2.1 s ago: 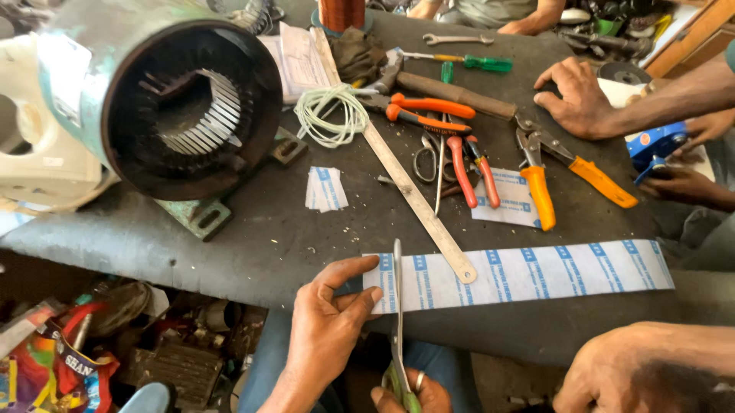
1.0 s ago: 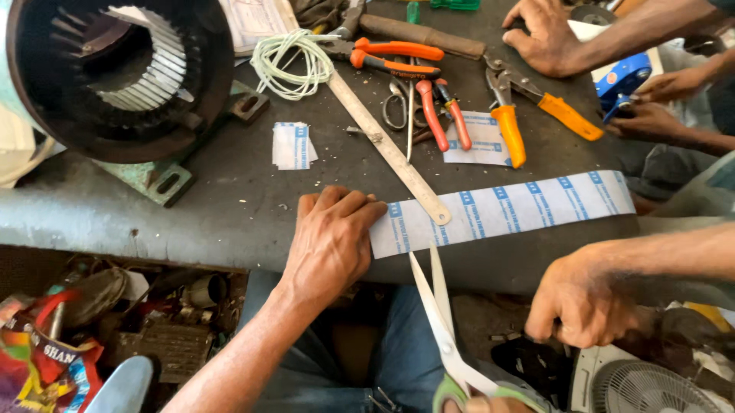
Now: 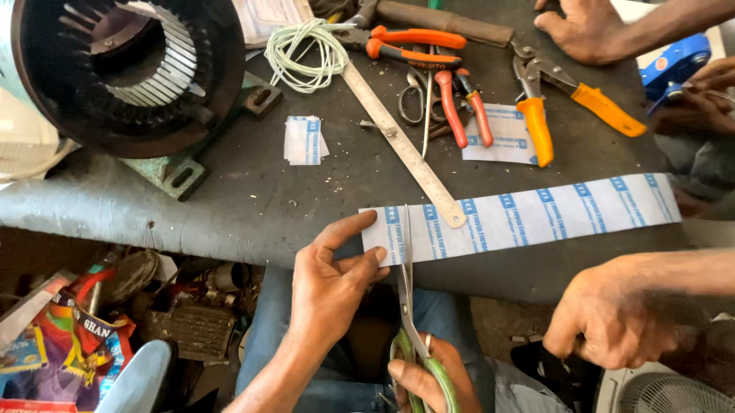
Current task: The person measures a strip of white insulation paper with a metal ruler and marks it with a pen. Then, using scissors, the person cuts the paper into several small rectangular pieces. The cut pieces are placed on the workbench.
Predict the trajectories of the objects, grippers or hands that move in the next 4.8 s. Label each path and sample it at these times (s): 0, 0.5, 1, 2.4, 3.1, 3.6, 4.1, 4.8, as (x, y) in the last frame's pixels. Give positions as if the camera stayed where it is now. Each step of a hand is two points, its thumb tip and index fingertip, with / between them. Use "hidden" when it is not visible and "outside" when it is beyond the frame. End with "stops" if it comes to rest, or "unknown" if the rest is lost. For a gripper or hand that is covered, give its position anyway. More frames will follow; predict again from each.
green-handled scissors: (409, 321) (405, 318) (404, 317) (479, 359) (476, 315) (474, 286) (354, 331) (431, 357)
long white and blue insulation paper strip: (523, 217) (522, 221) (518, 222) (527, 217) (529, 217) (533, 232) (498, 199) (506, 216)
left hand: (380, 251)/(371, 216) (376, 252)/(366, 212) (372, 253)/(362, 213) (318, 148)/(307, 126) (402, 238)/(378, 212) (384, 246)/(375, 217) (330, 239)/(321, 218) (353, 248)/(345, 227)
right hand: (403, 367)/(403, 370) (391, 371)/(398, 370) (398, 369)/(394, 350) (592, 351)/(629, 328) unknown

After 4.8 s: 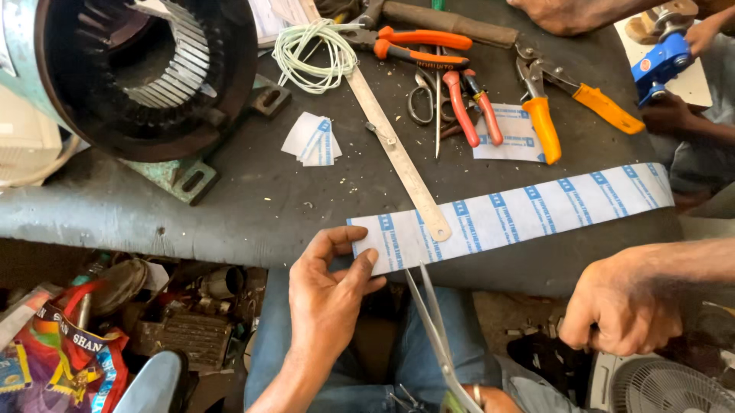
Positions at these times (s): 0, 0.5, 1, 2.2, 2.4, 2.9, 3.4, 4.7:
green-handled scissors: (443, 356) (409, 341) (413, 333) (407, 309) (411, 306) (472, 342) (492, 346) (442, 319)
long white and blue insulation paper strip: (513, 216) (519, 216) (520, 218) (519, 224) (520, 218) (542, 222) (545, 216) (548, 214)
small rectangular paper piece: hidden hidden hidden hidden (379, 247) (334, 129) (327, 158) (327, 158)
left hand: (373, 254)/(362, 232) (380, 263)/(365, 232) (379, 265)/(363, 234) (380, 269)/(365, 236) (385, 264)/(372, 227) (347, 150)/(338, 136) (400, 247)/(417, 217) (424, 250)/(410, 222)
right hand: (624, 309)/(620, 285) (617, 312)/(617, 293) (614, 316)/(612, 294) (611, 307)/(613, 287) (606, 308)/(609, 290) (575, 318)/(604, 297) (613, 316)/(622, 292) (607, 307)/(614, 287)

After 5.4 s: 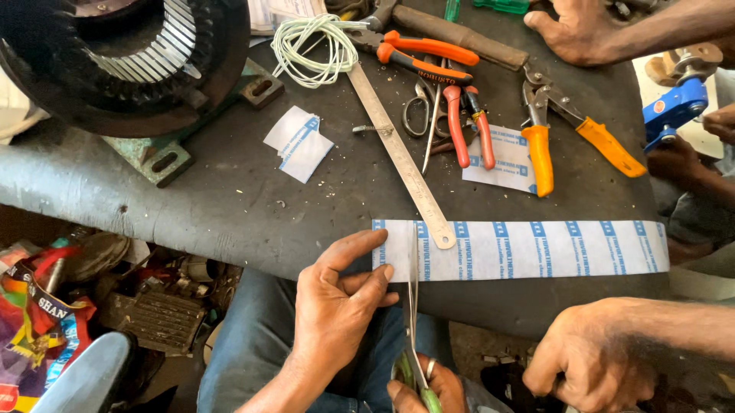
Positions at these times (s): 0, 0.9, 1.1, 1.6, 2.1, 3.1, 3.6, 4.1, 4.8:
green-handled scissors: (412, 338) (414, 310) (447, 312) (522, 159) (458, 74) stops
long white and blue insulation paper strip: (520, 249) (524, 265) (517, 300) (517, 300) (517, 300) (574, 244) (583, 149) (548, 135) (548, 135)
metal ruler: (385, 128) (385, 128) (385, 128) (385, 128) (385, 128) (385, 128) (385, 128) (385, 128) (386, 148)
stack of small paper pieces: (296, 140) (296, 140) (296, 140) (292, 146) (305, 139) hidden hidden (298, 132) (339, 193)
small rectangular paper piece: hidden hidden (343, 208) (304, 155) hidden hidden hidden hidden hidden
left hand: (387, 269)/(381, 235) (373, 272)/(363, 229) (328, 219)/(309, 175) (314, 166)/(266, 108) (310, 162)/(300, 120) unknown
right hand: (581, 357)/(591, 339) (513, 309)/(534, 340) (471, 320)/(506, 324) (492, 220)/(562, 199) (542, 149)/(571, 102) (663, 192)/(699, 182) (686, 100)/(714, 85) (638, 171)/(713, 167) (468, 219)/(504, 176)

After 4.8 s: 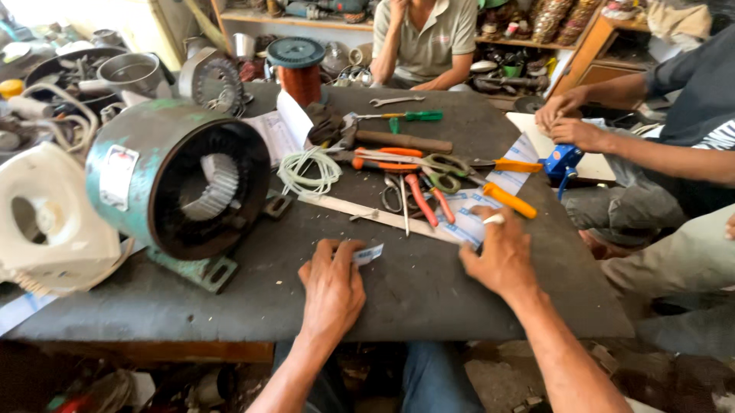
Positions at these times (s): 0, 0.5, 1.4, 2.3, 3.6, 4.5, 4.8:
metal ruler: (385, 217) (362, 210) (379, 215) (412, 231) (474, 184) (432, 199) (432, 199)
stack of small paper pieces: (367, 255) (388, 262) (461, 245) (464, 243) (499, 258) (424, 280) (363, 278)
left hand: (353, 267)/(361, 243) (378, 273)/(382, 233) (365, 223)/(369, 209) (397, 233)/(397, 231) (449, 200)/(446, 186) (410, 273)/(405, 250) (341, 267)/(331, 245)
right hand: (462, 248)/(475, 210) (401, 270)/(404, 225) (491, 258)/(487, 242) (491, 258)/(486, 243) (502, 279)/(500, 270) (449, 284)/(431, 271) (428, 279)/(420, 287)

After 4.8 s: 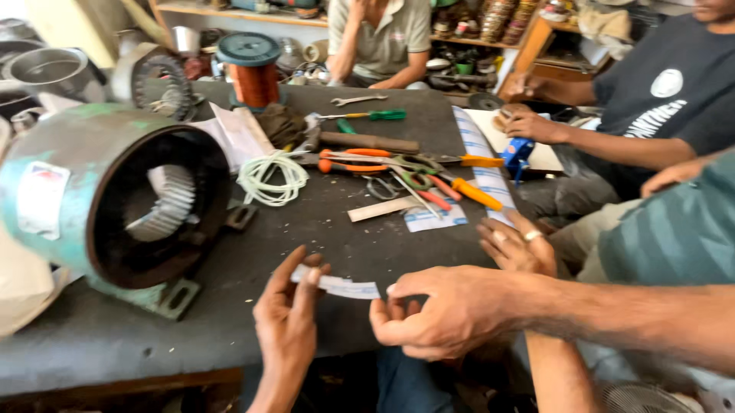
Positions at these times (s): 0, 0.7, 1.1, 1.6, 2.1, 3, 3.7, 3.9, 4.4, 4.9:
orange-handled pliers: (342, 161) (342, 161) (342, 161) (342, 161) (342, 161) (359, 115) (326, 198) (319, 208) (321, 214) (321, 207)
stack of small paper pieces: (336, 283) (340, 272) (336, 269) (343, 259) (358, 233) (360, 228) (331, 215) (321, 215) (333, 217) (333, 217)
small rectangular paper piece: hidden hidden hidden hidden hidden hidden hidden hidden (356, 260) (365, 322)
left hand: (313, 272)/(302, 249) (308, 262)/(302, 238) (317, 251)/(318, 232) (350, 250)/(332, 227) (359, 213)/(360, 214) (369, 108)/(368, 101) (315, 216)/(325, 197) (305, 237)/(311, 223) (308, 227)/(307, 202) (367, 321)/(364, 319)
right hand: (403, 283)/(395, 291) (392, 269)/(381, 253) (363, 286)/(355, 272) (370, 279)/(361, 255) (380, 247)/(375, 228) (374, 244)/(372, 229) (340, 241)/(333, 230) (338, 240)/(333, 237) (380, 276)/(369, 270) (391, 330)/(386, 317)

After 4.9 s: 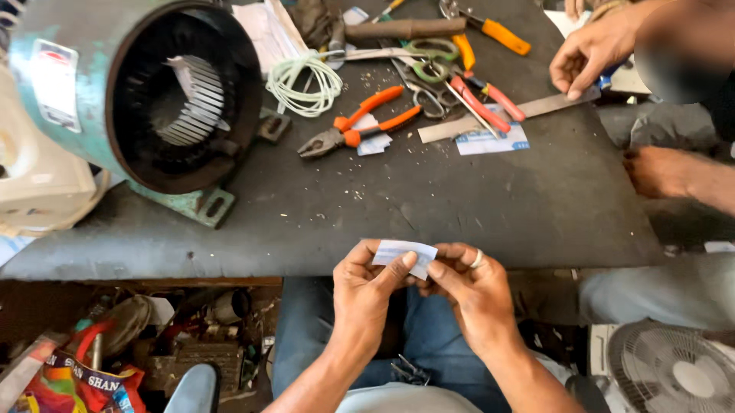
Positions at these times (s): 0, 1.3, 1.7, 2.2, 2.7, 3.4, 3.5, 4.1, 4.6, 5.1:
small rectangular paper piece: (405, 256) (427, 251) (435, 276) (425, 278) (408, 274) (406, 261) (407, 262) (425, 284) (396, 270) (400, 281)
left hand: (408, 255)/(404, 252) (434, 255)/(431, 239) (440, 282)/(436, 265) (434, 283)/(430, 270) (407, 276)/(403, 264) (412, 271)/(407, 260) (413, 272)/(408, 261) (416, 290)/(407, 286) (402, 272)/(403, 256) (410, 284)/(408, 267)
right hand: (432, 265)/(427, 252) (464, 259)/(459, 237) (468, 286)/(477, 225) (452, 279)/(476, 234) (432, 264)/(459, 229) (437, 278)/(475, 214) (435, 274)/(475, 212) (446, 270)/(447, 259) (437, 270)/(430, 260) (436, 282)/(426, 275)

